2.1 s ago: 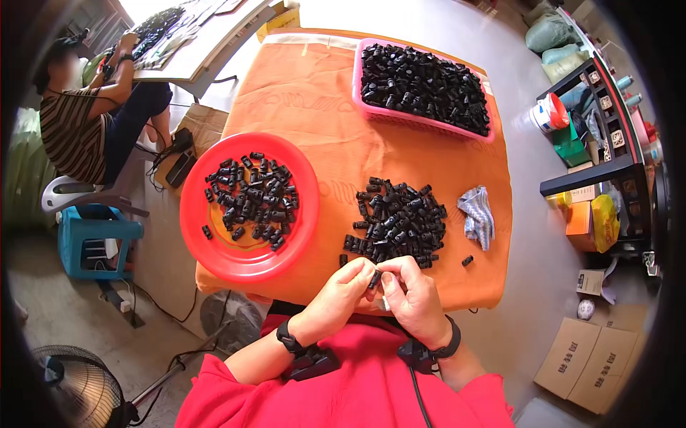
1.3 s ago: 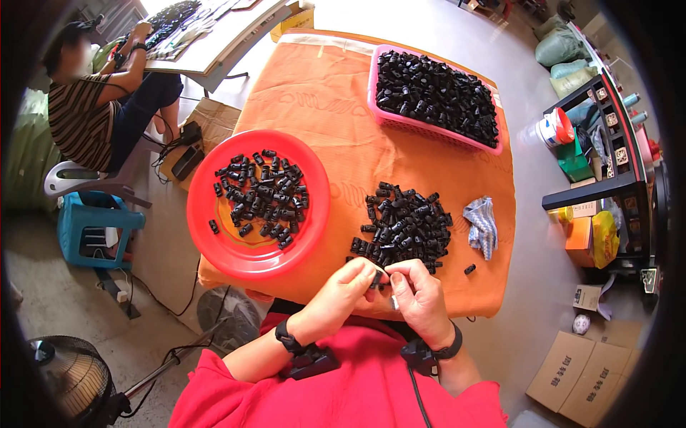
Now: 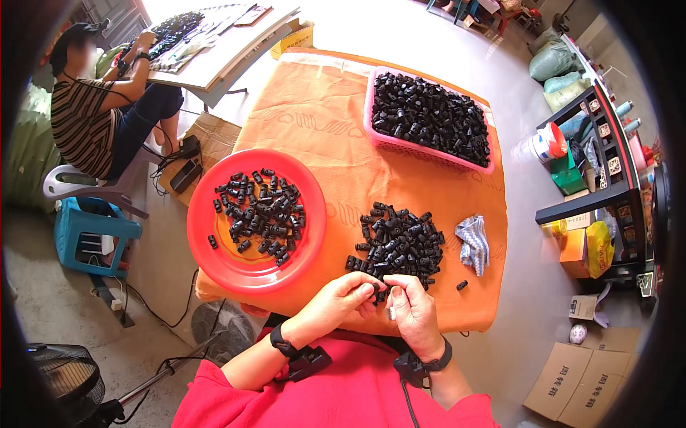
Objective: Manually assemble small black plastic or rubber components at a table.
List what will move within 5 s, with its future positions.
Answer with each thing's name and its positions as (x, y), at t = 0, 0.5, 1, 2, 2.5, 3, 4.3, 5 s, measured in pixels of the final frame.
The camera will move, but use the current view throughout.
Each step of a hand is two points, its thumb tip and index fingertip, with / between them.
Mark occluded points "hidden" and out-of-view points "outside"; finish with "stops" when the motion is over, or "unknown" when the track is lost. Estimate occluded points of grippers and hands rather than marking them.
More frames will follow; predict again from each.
small black plastic connector: (376, 289) (383, 298) (381, 302) (381, 303) (380, 296) (377, 299) (376, 304) (377, 306)
small metal trimming blade: (392, 312) (390, 321) (390, 322) (389, 326) (380, 331) (376, 329) (385, 326) (376, 337)
left hand: (374, 290)/(378, 290) (376, 300)/(383, 295) (375, 294)/(382, 303) (375, 294)/(382, 300) (370, 295)/(375, 300) stops
right hand: (393, 289)/(388, 282) (388, 298)/(386, 290) (389, 298)/(387, 291) (389, 302)/(387, 295) (377, 311)/(383, 289) (375, 312)/(383, 286) (384, 301)/(381, 297) (375, 316)/(380, 293)

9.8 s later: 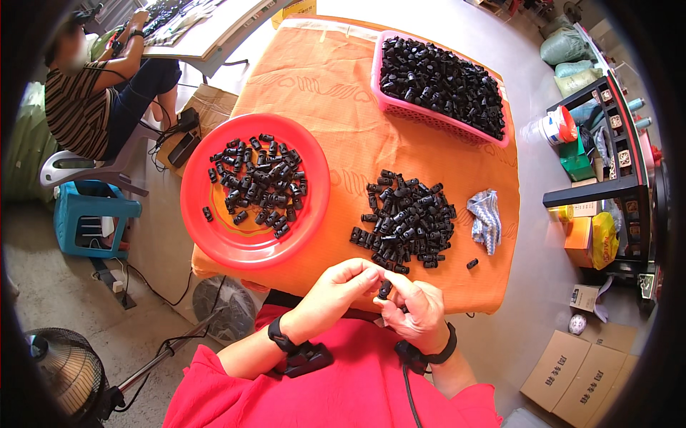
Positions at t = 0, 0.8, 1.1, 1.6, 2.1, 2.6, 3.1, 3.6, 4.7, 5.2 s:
small black plastic connector: (385, 289) (383, 285) (383, 285) (382, 285) (383, 281) (380, 281) (375, 285) (374, 306) (370, 320) (368, 317)
small metal trimming blade: (381, 321) (380, 318) (379, 318) (379, 319) (380, 318) (377, 316) (391, 305) (381, 321) (368, 331) (366, 329)
left hand: (371, 272)/(381, 276) (370, 270)/(381, 282) (371, 270)/(381, 282) (363, 268)/(379, 280) (370, 272)/(381, 279) (373, 273)/(382, 276) (368, 279)/(380, 285) (367, 299)/(378, 306) (362, 318)/(369, 320) (361, 313)/(368, 315)
right hand: (382, 300)/(388, 275) (380, 299)/(387, 269) (379, 298)/(387, 270) (378, 300)/(386, 270) (379, 298)/(387, 266) (379, 297)/(386, 263) (394, 285)/(394, 271) (388, 303)/(391, 288) (378, 312)/(381, 299) (376, 314)/(377, 296)

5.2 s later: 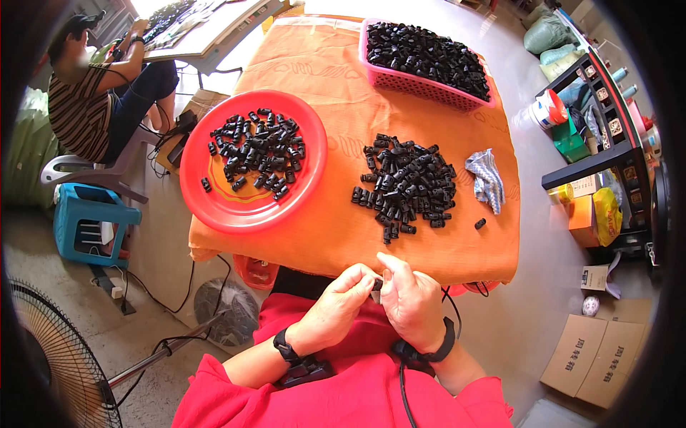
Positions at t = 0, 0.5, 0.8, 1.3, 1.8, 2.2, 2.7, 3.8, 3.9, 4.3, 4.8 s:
small black plastic connector: (377, 285) (377, 281) (383, 274) (384, 249) (386, 233) (386, 230) (386, 229) (388, 230) (388, 231) (386, 233) (382, 233)
small metal trimming blade: (376, 296) (376, 292) (381, 286) (384, 262) (386, 242) (386, 237) (386, 237) (388, 240) (388, 241) (391, 247) (392, 252)
left hand: (369, 280)/(377, 283) (369, 273)/(376, 281) (374, 265)/(381, 276) (376, 244)/(385, 255) (377, 229)/(386, 236) (378, 225)/(383, 233) (381, 226)/(384, 232) (380, 227)/(387, 232) (380, 225)/(387, 231) (378, 223)/(388, 234) (375, 219)/(382, 231)
right hand: (386, 279)/(385, 257) (386, 275)/(386, 254) (390, 269)/(388, 247) (392, 245)/(389, 224) (394, 223)/(392, 203) (395, 218)/(393, 199) (396, 217)/(392, 199) (397, 222)/(393, 202) (398, 221)/(393, 204) (398, 223)/(394, 210) (391, 229)/(393, 225)

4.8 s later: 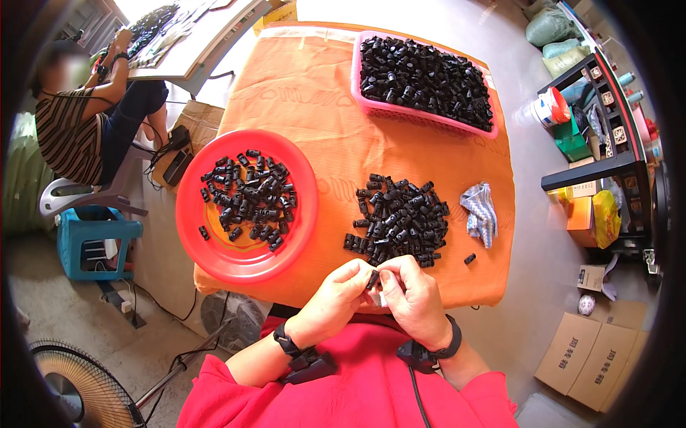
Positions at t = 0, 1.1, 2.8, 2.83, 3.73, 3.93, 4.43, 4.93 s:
small black plastic connector: (348, 242) (348, 242) (348, 242) (348, 242) (353, 242) (356, 250) (375, 262) (382, 266)
small metal trimming blade: (381, 299) (382, 304) (397, 288) (398, 287) (394, 289) (395, 287) (395, 289) (381, 299)
left hand: (366, 268)/(372, 278) (366, 273)/(375, 284) (351, 262)/(358, 263) (344, 257)/(350, 256) (353, 253)/(352, 236) (362, 257)/(356, 243) (378, 273)/(379, 258) (369, 268)/(376, 260)
right hand: (380, 278)/(383, 272) (379, 280)/(383, 278) (394, 265)/(393, 264) (398, 263)/(397, 262) (395, 266)/(394, 265) (395, 265)/(395, 263) (396, 265)/(394, 263) (380, 277)/(382, 263)

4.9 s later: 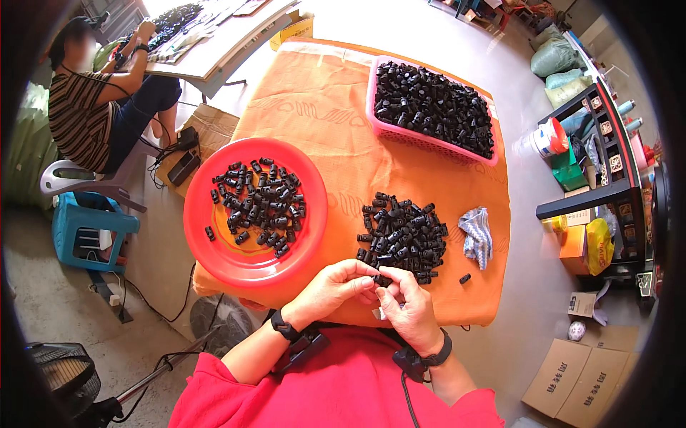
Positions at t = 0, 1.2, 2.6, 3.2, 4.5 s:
small black plastic connector: (382, 280) (372, 285) stops
right hand: (380, 291)/(382, 277) (373, 297)/(381, 286) (373, 302)/(378, 277) stops

